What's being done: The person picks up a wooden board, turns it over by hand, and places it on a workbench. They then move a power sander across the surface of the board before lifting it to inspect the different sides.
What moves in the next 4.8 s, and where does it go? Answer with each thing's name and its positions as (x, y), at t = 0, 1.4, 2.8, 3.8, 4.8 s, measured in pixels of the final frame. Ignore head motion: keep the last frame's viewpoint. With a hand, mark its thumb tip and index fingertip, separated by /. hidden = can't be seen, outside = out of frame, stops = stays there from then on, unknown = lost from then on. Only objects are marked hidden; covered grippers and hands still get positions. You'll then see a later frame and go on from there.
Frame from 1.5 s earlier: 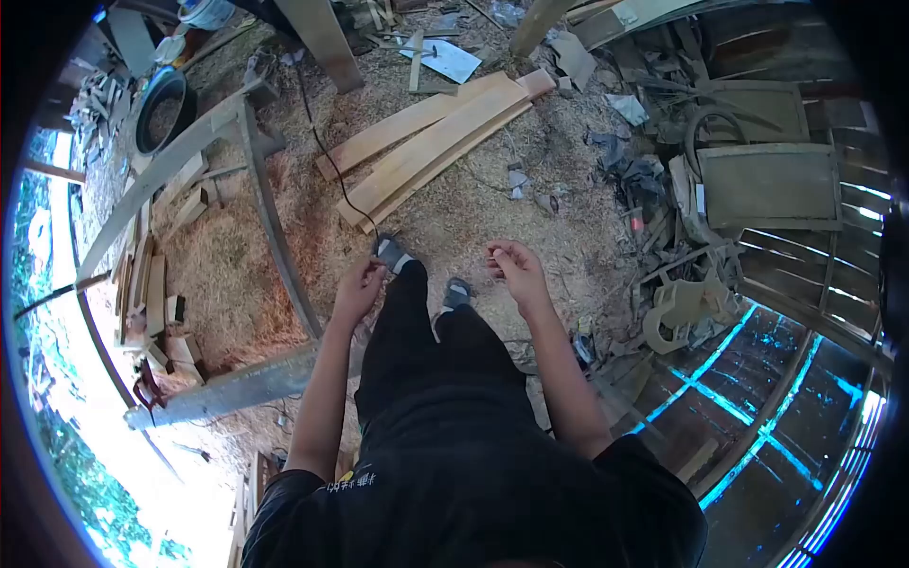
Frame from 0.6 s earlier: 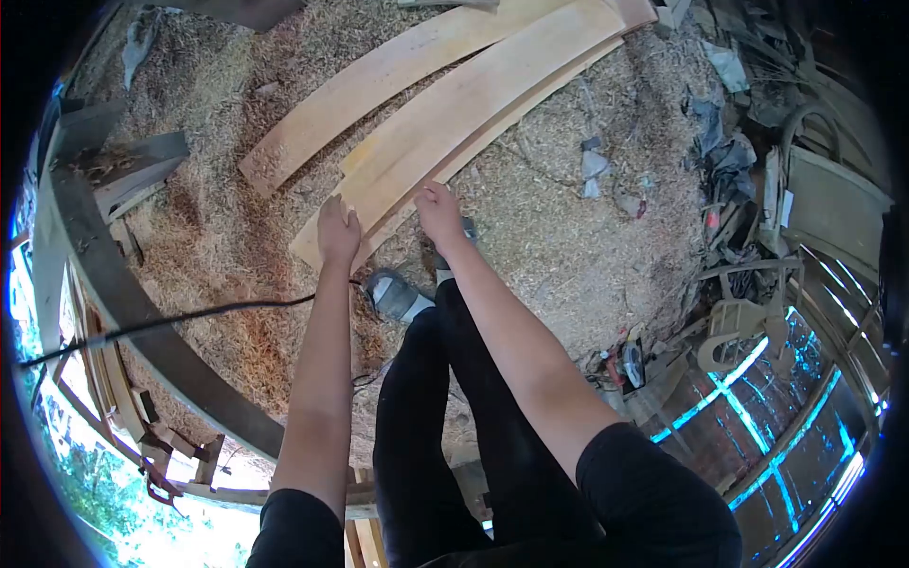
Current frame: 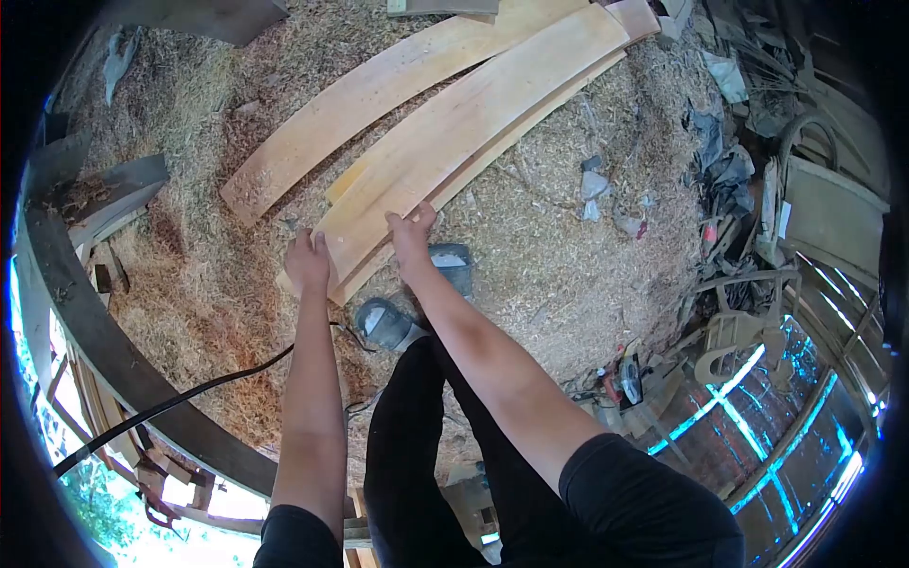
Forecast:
light wooden board: (454, 125) (601, 397) outside hidden outside
left hand: (320, 235)/(308, 231) outside unknown
right hand: (386, 216)/(421, 201) (628, 469)/(624, 438) unknown

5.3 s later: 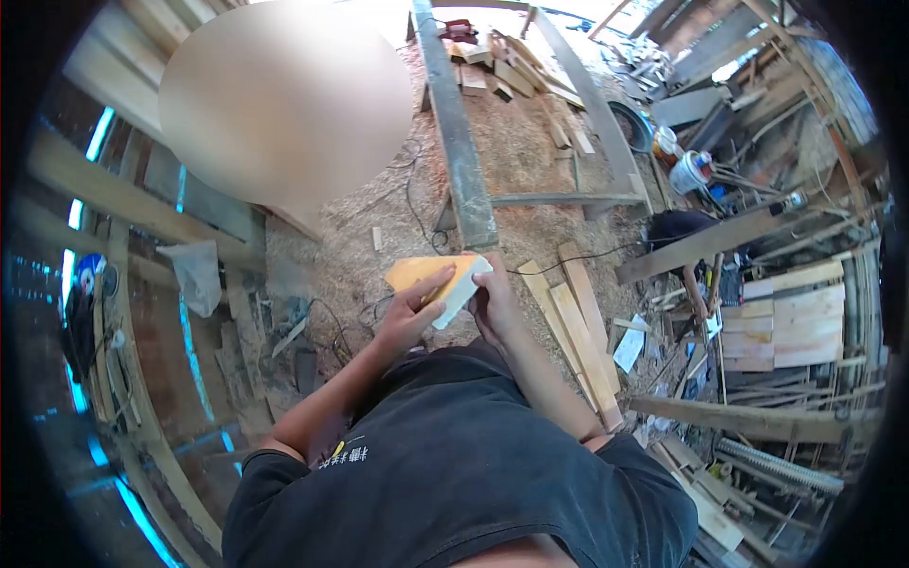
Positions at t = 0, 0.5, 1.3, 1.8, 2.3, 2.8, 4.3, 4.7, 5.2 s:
light wooden board: (433, 278) (413, 234) (412, 196) (356, 150) (375, 118) (416, 22) (506, 45) (527, 66) (624, 162)
left hand: (441, 306)/(449, 272) (410, 238)/(408, 229) (402, 221)/(384, 209) (341, 164)/(328, 160) (355, 119)/(348, 110) (397, 16)/(392, 5) (496, 68)/(509, 40) (529, 98)/(539, 71) (636, 218)/(649, 191)
right hand: (477, 275)/(468, 258) (429, 219)/(430, 213) (433, 185)/(419, 172) (371, 142)/(364, 129) (388, 113)/(390, 104) (442, 17)/(448, 11) (557, 81)/(570, 67) (581, 112)/(590, 98) (655, 217)/(661, 196)

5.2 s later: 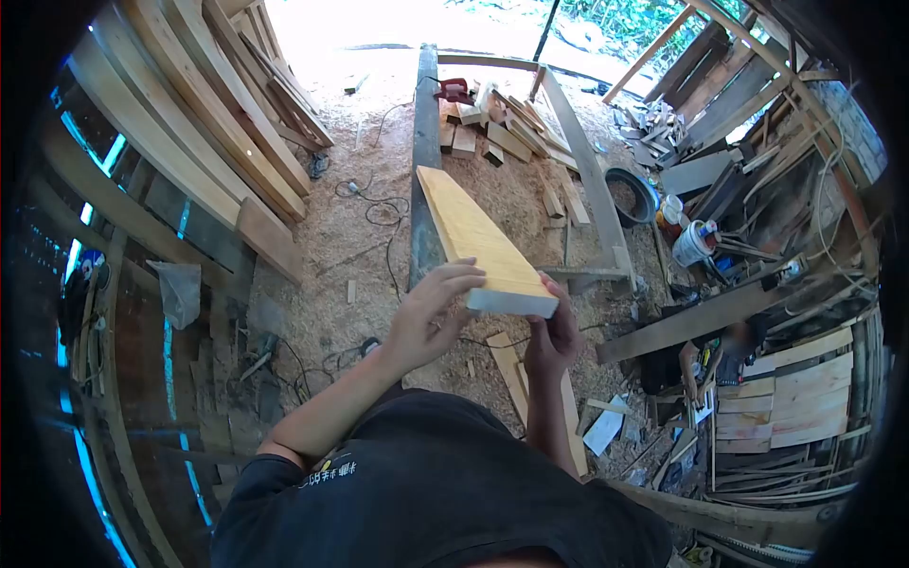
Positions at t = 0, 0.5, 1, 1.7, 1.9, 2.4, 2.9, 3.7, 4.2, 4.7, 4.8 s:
light wooden board: (476, 241) (446, 291) (397, 247) (420, 243) (424, 240) (424, 241) (425, 247) (419, 244) (413, 249) (376, 253) (373, 252)
left hand: (472, 312)/(483, 279) (408, 350)/(406, 320) (362, 275)/(342, 241) (404, 290)/(385, 263) (407, 290)/(387, 263) (404, 287)/(386, 261) (406, 296)/(387, 265) (404, 288)/(381, 259) (383, 302)/(367, 265) (353, 318)/(324, 289) (349, 319)/(321, 291)
right hand: (531, 309)/(549, 281) (481, 349)/(502, 315) (439, 301)/(468, 284) (480, 303)/(507, 289) (485, 301)/(511, 289) (480, 304)/(508, 285) (476, 313)/(501, 277) (474, 299)/(506, 261) (461, 304)/(491, 279) (402, 302)/(420, 260) (398, 300)/(416, 257)

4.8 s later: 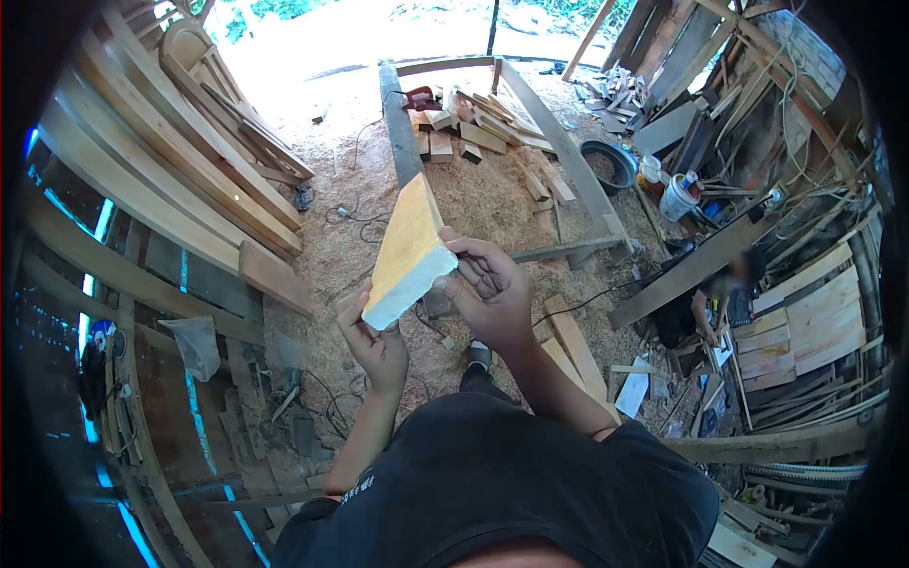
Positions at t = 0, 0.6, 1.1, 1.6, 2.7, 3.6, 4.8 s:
light wooden board: (409, 248) (414, 250) (433, 250) (439, 248) (405, 256) (389, 182) (422, 112)
left hand: (398, 314)/(365, 295) (410, 317)/(378, 299) (451, 333)/(412, 284) (444, 334)/(438, 278) (404, 270)/(397, 263) (397, 192)/(380, 191) (435, 160)/(411, 120)
right hand: (442, 285)/(450, 244) (440, 282)/(442, 243) (460, 279)/(460, 236) (470, 273)/(469, 244) (416, 267)/(412, 257) (400, 174)/(386, 186) (437, 130)/(434, 106)

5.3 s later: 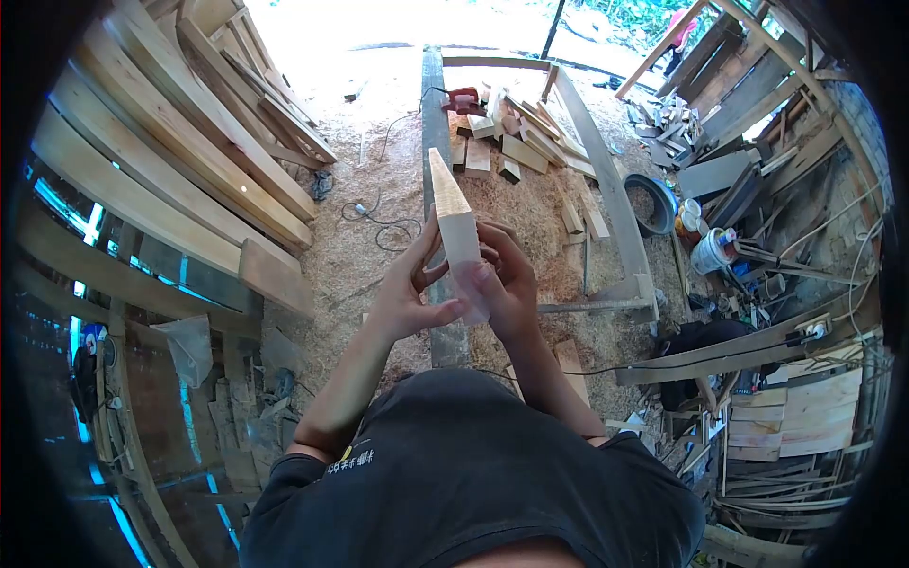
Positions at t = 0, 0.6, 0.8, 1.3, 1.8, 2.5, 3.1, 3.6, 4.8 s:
light wooden board: (454, 216) (454, 211) (453, 211) (447, 208) (441, 206) (456, 206) (458, 204) (452, 205) (466, 237)
left hand: (461, 307)/(435, 214) (461, 306)/(434, 206) (460, 306)/(435, 207) (453, 303)/(431, 208) (451, 301)/(428, 209) (466, 300)/(439, 203) (466, 292)/(439, 201) (463, 271)/(436, 199) (460, 279)/(427, 227)

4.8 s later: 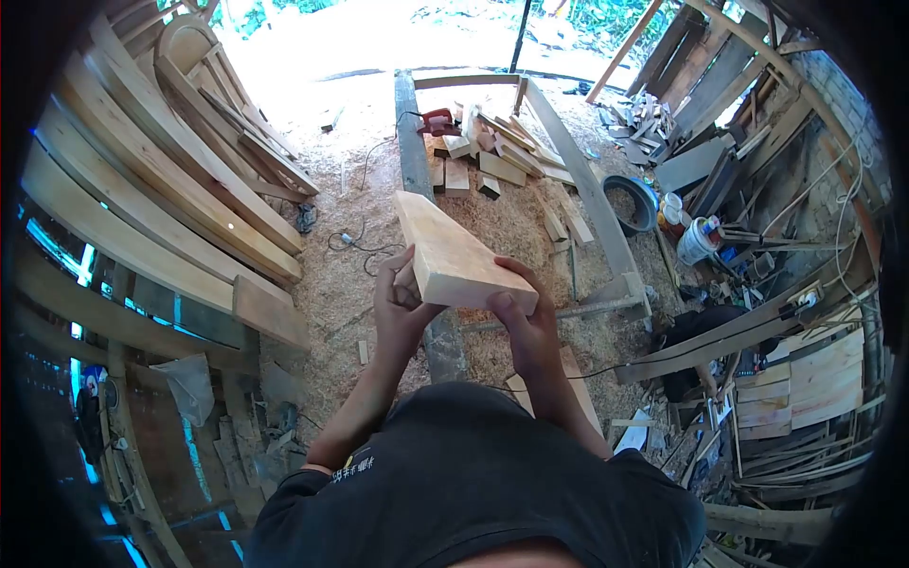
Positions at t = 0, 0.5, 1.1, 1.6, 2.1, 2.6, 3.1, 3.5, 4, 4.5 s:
light wooden board: (452, 253) (438, 249) (450, 240) (445, 223) (455, 218) (450, 219) (442, 226) (431, 229) (448, 226) (438, 233)
left hand: (450, 294)/(413, 247) (374, 281)/(397, 251) (408, 290)/(404, 237) (425, 261)/(407, 227) (437, 254)/(417, 220) (425, 259)/(397, 219) (425, 271)/(406, 237) (404, 278)/(389, 252) (438, 282)/(418, 259) (455, 301)/(423, 280)
right hand: (493, 293)/(500, 259) (469, 287)/(481, 243) (483, 276)/(496, 238) (497, 248)/(506, 228) (514, 237)/(518, 227) (509, 246)/(518, 220) (476, 257)/(489, 226) (454, 256)/(467, 212) (446, 260)/(482, 206) (445, 271)/(463, 205)

